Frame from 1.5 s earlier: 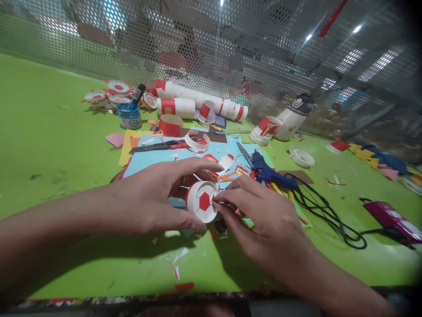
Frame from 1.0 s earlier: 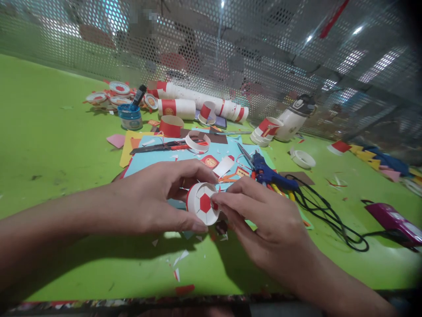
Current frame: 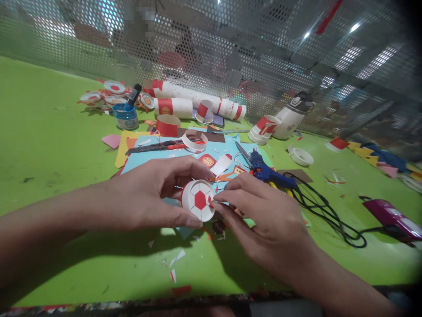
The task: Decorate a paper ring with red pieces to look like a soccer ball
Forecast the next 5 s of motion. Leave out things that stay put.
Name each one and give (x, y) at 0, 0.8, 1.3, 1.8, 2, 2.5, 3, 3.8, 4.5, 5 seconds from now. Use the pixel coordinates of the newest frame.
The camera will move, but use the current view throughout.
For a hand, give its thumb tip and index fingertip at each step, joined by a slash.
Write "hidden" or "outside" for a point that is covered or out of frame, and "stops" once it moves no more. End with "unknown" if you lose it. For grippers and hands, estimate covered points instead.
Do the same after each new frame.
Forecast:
paper ring with soccer ball pattern: (198, 200) (201, 203) (199, 191) (198, 188) (197, 190) (199, 192) (200, 194) (202, 199) (201, 197) (201, 191)
small red paper piece: (210, 202) (210, 203) (214, 191) (214, 186) (212, 187) (213, 189) (214, 192) (212, 195) (216, 194) (216, 189)
left hand: (205, 225)/(213, 185) (209, 228)/(219, 186) (205, 216)/(215, 177) (207, 215)/(209, 177) (208, 214)/(208, 178) (208, 217)/(209, 181) (207, 222)/(211, 183) (211, 229)/(217, 189) (210, 228)/(215, 186) (211, 217)/(214, 179)
right hand: (222, 203)/(212, 206) (222, 207)/(211, 208) (237, 191)/(225, 192) (227, 197)/(216, 198) (223, 201)/(213, 206) (226, 201)/(212, 201) (223, 199)/(214, 203) (223, 200)/(210, 200) (226, 196)/(216, 198) (225, 186)/(221, 187)

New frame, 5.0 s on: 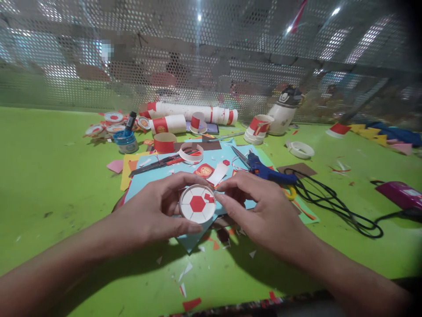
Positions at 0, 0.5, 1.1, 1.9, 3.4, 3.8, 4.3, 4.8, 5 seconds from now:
paper ring with soccer ball pattern: (197, 203) (200, 208) (199, 207) (198, 206) (197, 212) (198, 219) (200, 222) (201, 217) (199, 216)
small red paper piece: (211, 200) (212, 201) (213, 203) (212, 200) (209, 213) (209, 220) (208, 222) (207, 216) (207, 213)
left hand: (207, 228)/(209, 189) (209, 236)/(213, 194) (208, 234)/(213, 194) (208, 232)/(209, 191) (206, 238)/(211, 203) (209, 245)/(216, 207) (210, 248)/(213, 215) (211, 245)/(212, 205) (209, 245)/(211, 202)
right hand: (219, 195)/(216, 196) (211, 201)/(212, 209) (217, 198)/(214, 210) (226, 191)/(219, 198) (240, 217)/(229, 228) (236, 242)/(226, 260) (219, 264)/(227, 277) (230, 242)/(215, 256) (231, 240)/(231, 261)

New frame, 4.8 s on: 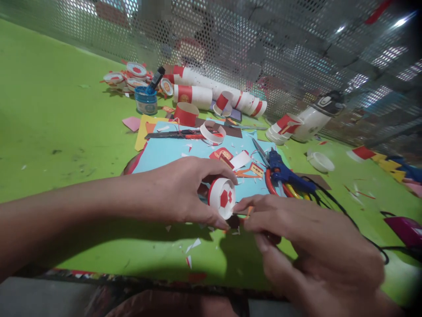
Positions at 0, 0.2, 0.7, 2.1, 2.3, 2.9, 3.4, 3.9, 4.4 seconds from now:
paper ring with soccer ball pattern: (222, 198) (221, 196) (222, 197) (226, 186) (227, 189) (227, 190) (225, 187) (225, 189) (229, 177)
small red paper piece: (230, 198) (231, 196) (231, 197) (236, 198) (236, 202) (238, 202) (235, 199) (235, 200) (241, 185)
left hand: (232, 228)/(236, 189) (230, 228)/(235, 186) (226, 224)/(234, 187) (235, 213)/(238, 175) (239, 217)/(237, 179) (237, 221)/(241, 180) (237, 214)/(237, 177) (236, 219)/(233, 177) (239, 202)/(236, 163)
right hand: (259, 230)/(244, 240) (260, 229)/(258, 250) (236, 240)/(232, 253) (248, 184)/(242, 190) (242, 181)/(242, 189) (237, 187)/(238, 188) (235, 187)/(235, 193) (235, 183)/(237, 194) (241, 182)/(237, 188)

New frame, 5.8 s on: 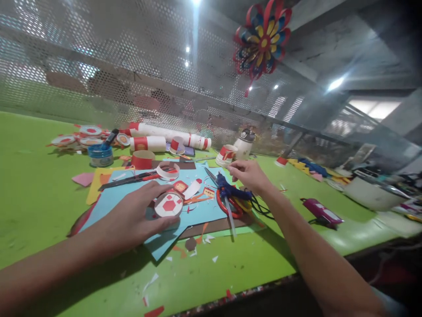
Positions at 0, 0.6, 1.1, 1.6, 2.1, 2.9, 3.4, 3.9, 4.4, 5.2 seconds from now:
paper ring with soccer ball pattern: (169, 205) (167, 205) (168, 211) (176, 226) (175, 226) (170, 212) (168, 208) (170, 217) stops
blue hot glue gun: (228, 189) (228, 189) (228, 189) (228, 189) (228, 189) (228, 189) (242, 167) (233, 183) (220, 208) (221, 205)
small red paper piece: (179, 202) (178, 200) (179, 207) (181, 218) (184, 229) (181, 215) (179, 209) (180, 219) stops
left hand: (176, 213)/(175, 193) (175, 216)/(172, 193) (177, 224)/(176, 201) (182, 241)/(182, 218) (184, 241)/(182, 214) (180, 224)/(177, 203) (180, 221)/(172, 201) (177, 229)/(173, 210) (179, 228)/(172, 211) (181, 228)/(175, 212)
right hand: (225, 168)/(228, 173) (233, 189)/(231, 184) (230, 199)/(214, 189) (203, 231)/(180, 224) (213, 217)/(195, 211) (234, 197)/(230, 190) (239, 176)/(238, 172) unknown

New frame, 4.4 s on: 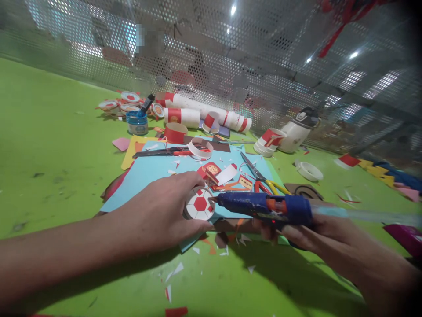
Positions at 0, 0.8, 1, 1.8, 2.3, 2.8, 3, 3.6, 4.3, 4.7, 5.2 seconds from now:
blue hot glue gun: (267, 207) (269, 204) (270, 204) (271, 202) (272, 202) (272, 202) (273, 202) (273, 201) (272, 205) (281, 212) (276, 175)
left hand: (211, 219)/(204, 196) (215, 220)/(207, 198) (213, 220)/(207, 197) (215, 222)/(210, 199) (215, 221)/(209, 198) (215, 221)/(210, 197) (216, 221)/(210, 198) (216, 221)/(211, 199) (212, 219)/(208, 202) (215, 219)/(209, 197) (212, 214)/(213, 191)
right hand: (272, 226)/(258, 230) (271, 223)/(265, 237) (274, 223)/(274, 245) (272, 216)/(277, 241) (275, 218)/(281, 242) (279, 220)/(283, 244) (277, 220)/(281, 242) (277, 219)/(279, 240) (274, 224)/(279, 244) (285, 236)/(284, 251) (277, 183)/(270, 174)

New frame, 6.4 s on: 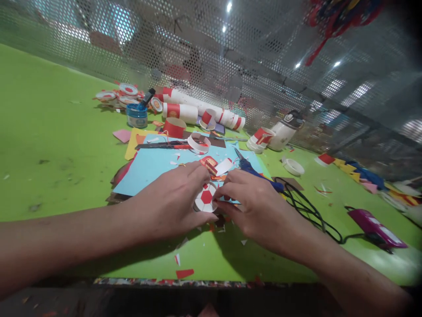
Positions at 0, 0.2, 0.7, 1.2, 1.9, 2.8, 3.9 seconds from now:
right hand: (218, 202)/(217, 206) (218, 204)/(218, 209) (218, 202)/(220, 208) (228, 194)/(230, 198) (219, 197)/(222, 202) (218, 196)/(219, 201) (227, 190)/(225, 196)

